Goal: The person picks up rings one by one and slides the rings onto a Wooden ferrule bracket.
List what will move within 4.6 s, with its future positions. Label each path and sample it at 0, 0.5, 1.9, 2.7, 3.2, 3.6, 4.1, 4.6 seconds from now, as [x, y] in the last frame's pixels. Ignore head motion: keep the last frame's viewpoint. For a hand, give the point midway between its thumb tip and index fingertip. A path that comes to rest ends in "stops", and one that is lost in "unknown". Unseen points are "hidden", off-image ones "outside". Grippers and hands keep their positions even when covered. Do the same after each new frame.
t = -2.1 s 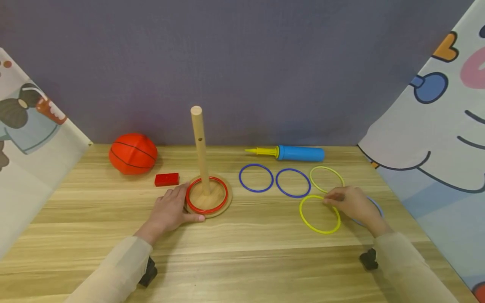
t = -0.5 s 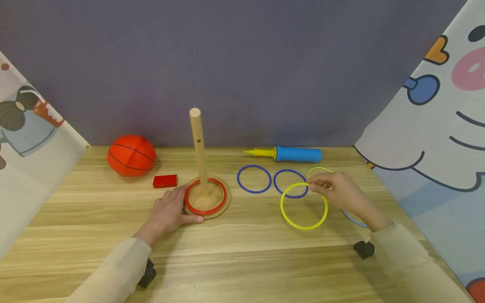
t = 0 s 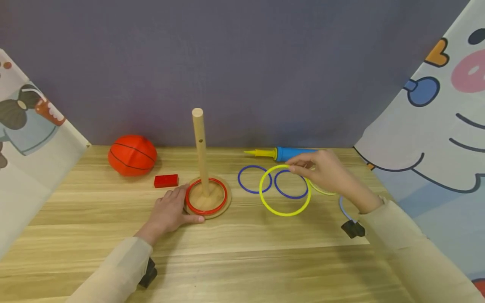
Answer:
thick yellow ring: [285, 190] [253, 165] [207, 153] [209, 191] [207, 192] stops
right hand: [292, 169] [258, 138] [215, 132] [217, 174] [216, 175] [214, 180] stops

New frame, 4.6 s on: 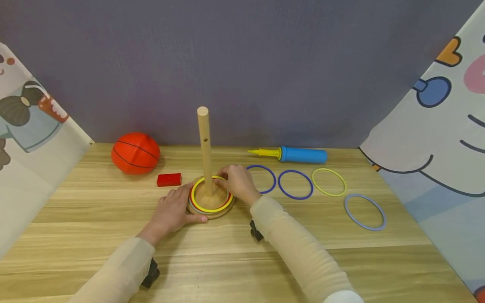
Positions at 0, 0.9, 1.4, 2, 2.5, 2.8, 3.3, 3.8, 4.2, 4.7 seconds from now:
light blue ring: [365, 212] [365, 212] [365, 212] [365, 212] [365, 212] [365, 212] [367, 212] [364, 217] [352, 213] [336, 202]
right hand: [216, 180] [263, 171] [300, 179] [339, 186] [364, 191] [370, 198] [369, 202] [366, 200] [355, 194] [339, 184]

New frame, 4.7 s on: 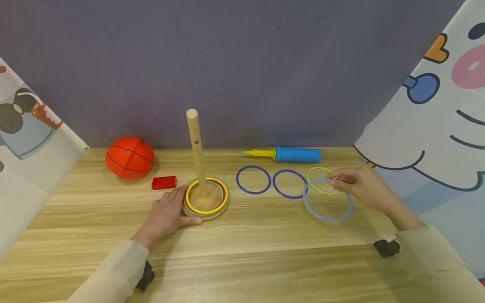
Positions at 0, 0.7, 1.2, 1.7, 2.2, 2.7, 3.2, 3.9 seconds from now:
light blue ring: [327, 200] [276, 185] [229, 165] [201, 129] [203, 141] [204, 167] [206, 185] [207, 190]
right hand: [332, 182] [281, 164] [237, 135] [214, 101] [214, 119] [212, 149] [212, 167] [214, 174]

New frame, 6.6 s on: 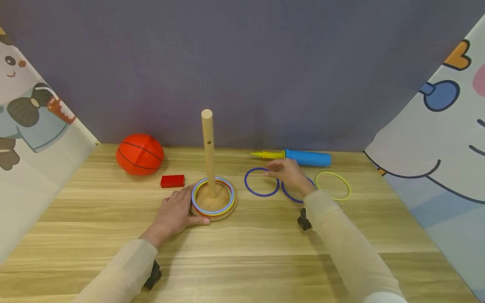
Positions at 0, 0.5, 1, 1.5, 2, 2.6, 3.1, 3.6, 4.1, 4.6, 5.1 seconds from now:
dark blue ring: [262, 182] [262, 182] [261, 185] [260, 191] [261, 195] [261, 197] [259, 192] [249, 174] [227, 149] [219, 133] [215, 144]
right hand: [267, 171] [266, 169] [264, 174] [265, 179] [265, 180] [268, 181] [268, 174] [261, 151] [241, 122] [233, 110] [228, 124]

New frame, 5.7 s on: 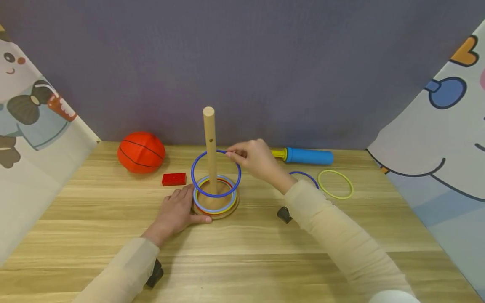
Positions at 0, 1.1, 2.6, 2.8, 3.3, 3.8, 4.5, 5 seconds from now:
dark blue ring: [216, 173] [215, 192] stops
right hand: [228, 154] [225, 175] [238, 175] [249, 175] [280, 173] [302, 172] [303, 172] [302, 178]

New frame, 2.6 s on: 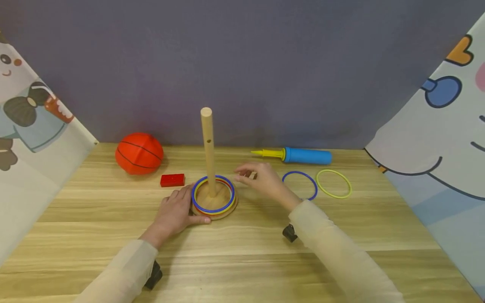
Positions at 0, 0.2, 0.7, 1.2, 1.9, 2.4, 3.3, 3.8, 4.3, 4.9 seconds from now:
dark blue ring: [299, 186] [299, 186] [299, 186] [299, 186] [300, 186] [299, 191] [297, 195] [292, 196] [279, 191] [256, 176]
right hand: [237, 176] [248, 175] [279, 173] [301, 171] [301, 172] [300, 178] [304, 180] [298, 179] [285, 172] [262, 151]

